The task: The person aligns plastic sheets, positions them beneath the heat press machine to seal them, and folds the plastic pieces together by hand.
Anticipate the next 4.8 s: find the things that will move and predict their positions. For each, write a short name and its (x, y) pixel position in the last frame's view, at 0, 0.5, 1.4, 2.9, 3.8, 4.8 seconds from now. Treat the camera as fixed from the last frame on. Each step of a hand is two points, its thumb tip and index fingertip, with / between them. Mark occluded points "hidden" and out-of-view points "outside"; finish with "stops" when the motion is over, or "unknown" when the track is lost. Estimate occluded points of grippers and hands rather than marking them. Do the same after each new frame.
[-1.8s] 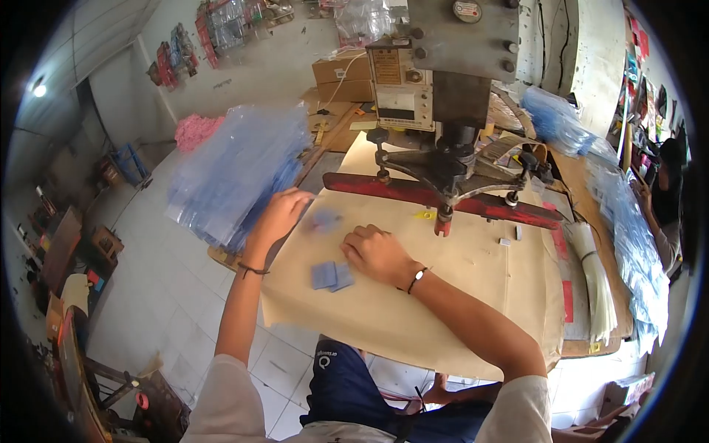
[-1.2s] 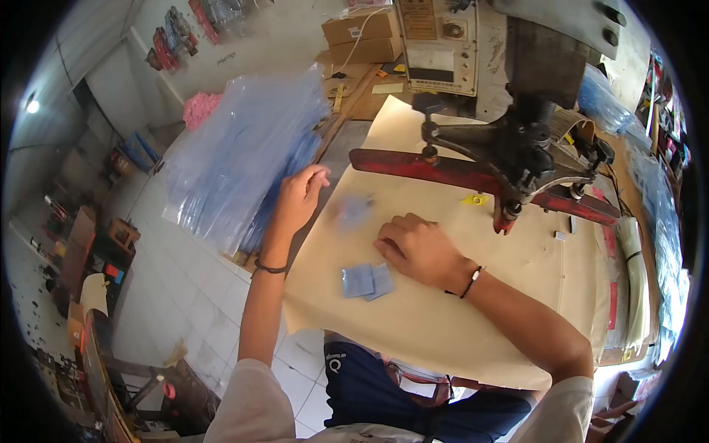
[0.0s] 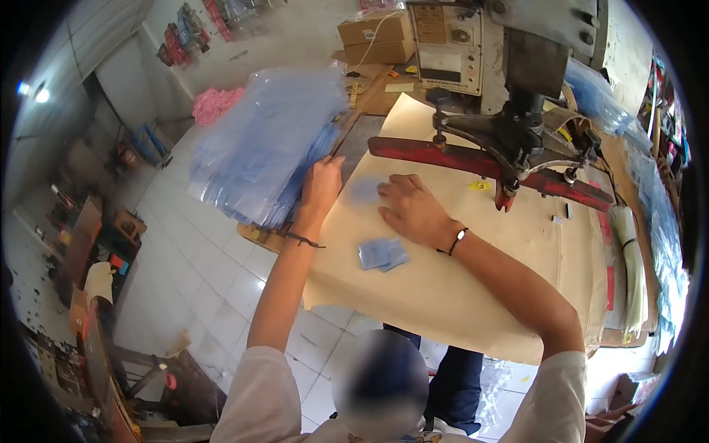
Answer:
small blue plastic square stack: (373, 254) (373, 254) (375, 241) (389, 242) stops
small blue plastic square stack: (394, 255) (394, 255) (396, 238) (389, 245) stops
left hand: (337, 165)/(342, 158) (336, 169)/(339, 153) (360, 193)/(359, 182) (382, 259)/(370, 236) (383, 259)/(369, 237) (336, 170)/(346, 147)
right hand: (385, 214)/(384, 194) (389, 214)/(388, 197) (389, 259)/(377, 226) (394, 259)/(383, 231) (393, 259)/(376, 232) (394, 262)/(384, 230)

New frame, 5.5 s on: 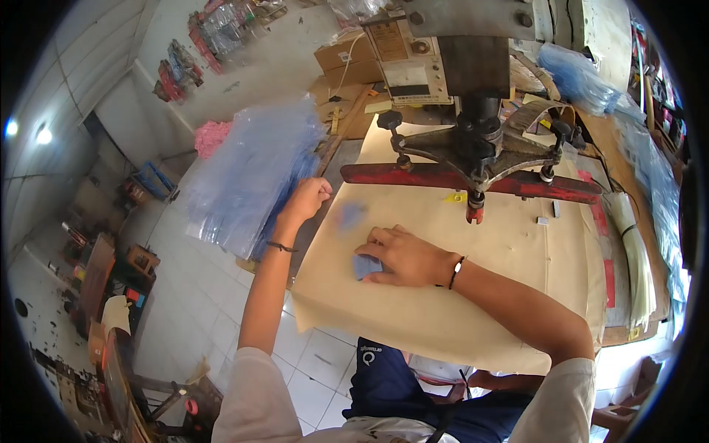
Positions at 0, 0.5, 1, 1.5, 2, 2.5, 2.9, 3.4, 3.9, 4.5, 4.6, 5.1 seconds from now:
small blue plastic square stack: (367, 265) (368, 266) (367, 263) (362, 245) (361, 235) (358, 247) (354, 253) (358, 255) (359, 263) (385, 278) (450, 281) (533, 214)
small blue plastic square stack: (368, 268) (370, 271) (365, 267) (350, 258) (349, 259) (351, 254) (347, 259) (348, 256) (349, 262) (352, 260) (368, 266) (442, 206)
left hand: (328, 196)/(328, 191) (346, 211)/(345, 194) (351, 258)/(346, 233) (359, 268)/(352, 247) (343, 250)/(346, 254) (342, 248)/(352, 253) (345, 252)/(352, 252) (360, 264)/(353, 255) (356, 270)/(357, 254) (362, 273)/(357, 259) (378, 275)/(373, 261) (443, 217)/(426, 206)
right hand: (368, 282)/(359, 254) (371, 281)/(362, 254) (370, 281)/(362, 248) (362, 266)/(359, 233) (358, 260)/(356, 217) (359, 270)/(356, 234) (360, 275)/(350, 234) (365, 276)/(353, 238) (365, 281)/(352, 247) (394, 297)/(387, 259) (451, 300)/(454, 259) (529, 234)/(536, 203)

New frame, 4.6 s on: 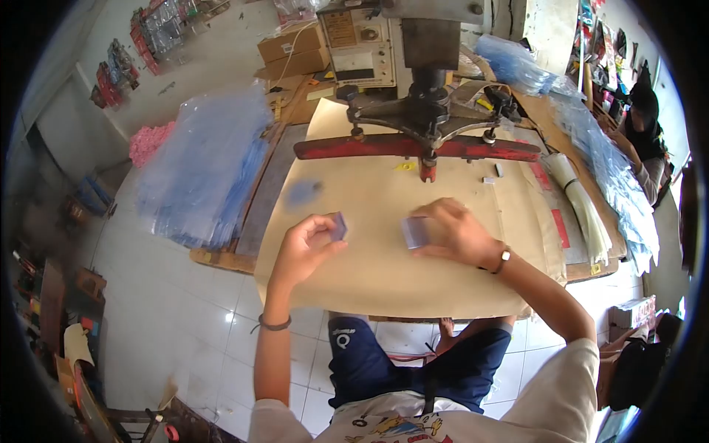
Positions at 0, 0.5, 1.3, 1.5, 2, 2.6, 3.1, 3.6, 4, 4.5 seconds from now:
small blue plastic square stack: (417, 233) (480, 174) (468, 168) stops
small blue plastic square stack: (337, 227) (395, 171) (403, 165) (404, 166) stops
left hand: (344, 241)/(337, 227) (395, 184)/(378, 175) (402, 179)/(388, 158) (407, 178)/(389, 156) (408, 177)/(390, 154) (397, 196)/(388, 166) (397, 194)/(385, 167) (396, 221)/(373, 198) (392, 222)/(373, 202) (392, 224)/(377, 204)
right hand: (419, 254)/(415, 214) (478, 192)/(480, 165) (478, 180)/(482, 162) (478, 178)/(480, 160) (479, 179)/(482, 161) (486, 196)/(484, 177) (486, 192)/(481, 177) (486, 199)/(483, 197) (491, 205)/(488, 204) (482, 221)/(477, 221)

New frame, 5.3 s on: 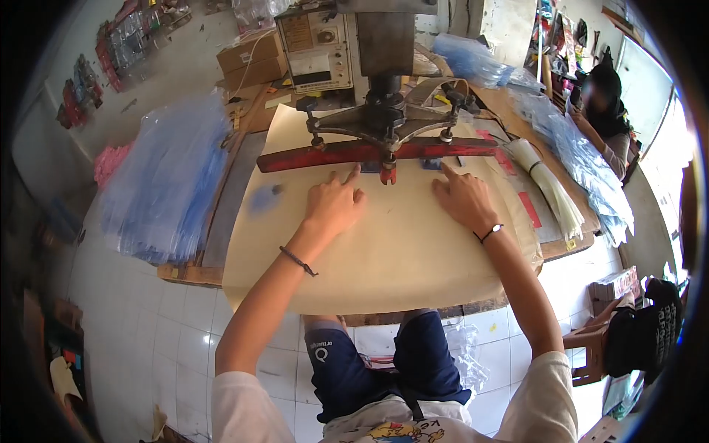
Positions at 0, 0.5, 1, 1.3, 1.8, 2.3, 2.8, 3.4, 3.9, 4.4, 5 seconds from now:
left hand: (358, 193)/(354, 166) (357, 193)/(353, 168) (359, 201)/(351, 175) (367, 270)/(345, 223) (351, 298)/(361, 235) (336, 288)/(360, 243) (339, 283)/(359, 245) (352, 298)/(360, 246) stops
right hand: (437, 184)/(445, 166) (437, 184)/(442, 167) (444, 195)/(444, 178) (451, 247)/(450, 227) (452, 245)/(450, 227) (438, 278)/(443, 248) (441, 275)/(444, 248) (432, 278)/(443, 254) (433, 278)/(442, 254) (437, 280)/(443, 254) (438, 280)/(443, 255)

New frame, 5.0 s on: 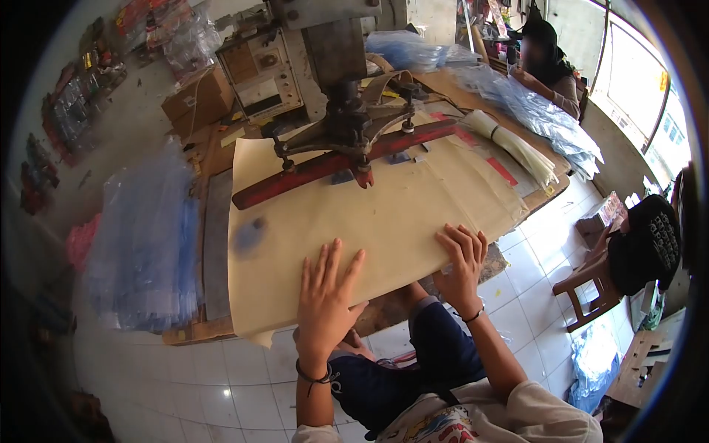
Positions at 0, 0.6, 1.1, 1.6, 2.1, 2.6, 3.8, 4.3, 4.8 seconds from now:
small blue plastic square stack: (400, 158) (400, 158) (400, 158) (400, 158) (397, 156) (402, 182) (388, 214) stops
small blue plastic square stack: (342, 177) (342, 177) (342, 177) (342, 177) (341, 175) (334, 199) (375, 218) stops
right hand: (440, 262)/(438, 237) (436, 263)/(436, 240) (440, 265)/(436, 243) (405, 180)/(409, 163) (405, 177)/(405, 165) (401, 189)/(400, 174) (399, 228)/(386, 192) (400, 228)/(383, 198) (399, 230)/(384, 199)

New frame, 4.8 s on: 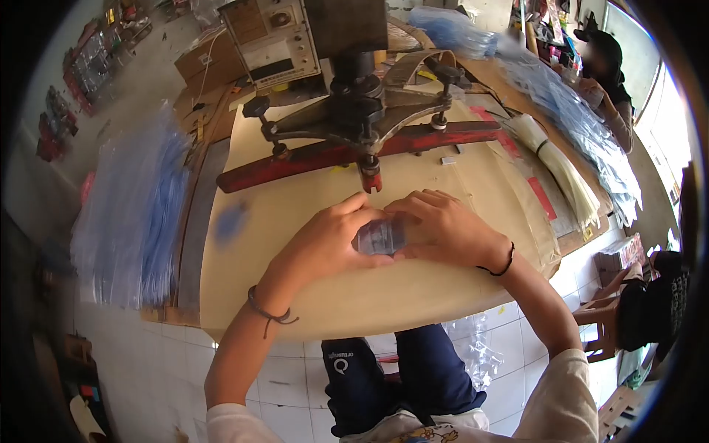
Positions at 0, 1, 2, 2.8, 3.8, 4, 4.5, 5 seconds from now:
small blue plastic square stack: (388, 236) (382, 245) (384, 238) (412, 233) (409, 217) (402, 222) (391, 221) (385, 206)
small blue plastic square stack: (371, 238) (366, 246) (361, 239) (359, 231) (355, 215) (359, 224) (358, 228) (353, 228)
left hand: (385, 261)/(386, 216) (381, 267)/(375, 227) (375, 263)/(363, 233) (365, 259)/(363, 220) (359, 233)/(353, 224) (363, 236)/(354, 227) (359, 242)/(356, 227) (365, 246)/(357, 233)
right hand: (401, 256)/(391, 212) (402, 267)/(390, 234) (415, 260)/(397, 227) (439, 248)/(415, 219) (420, 226)/(411, 213) (413, 232)/(422, 220) (404, 238)/(393, 222) (394, 229)/(398, 215)

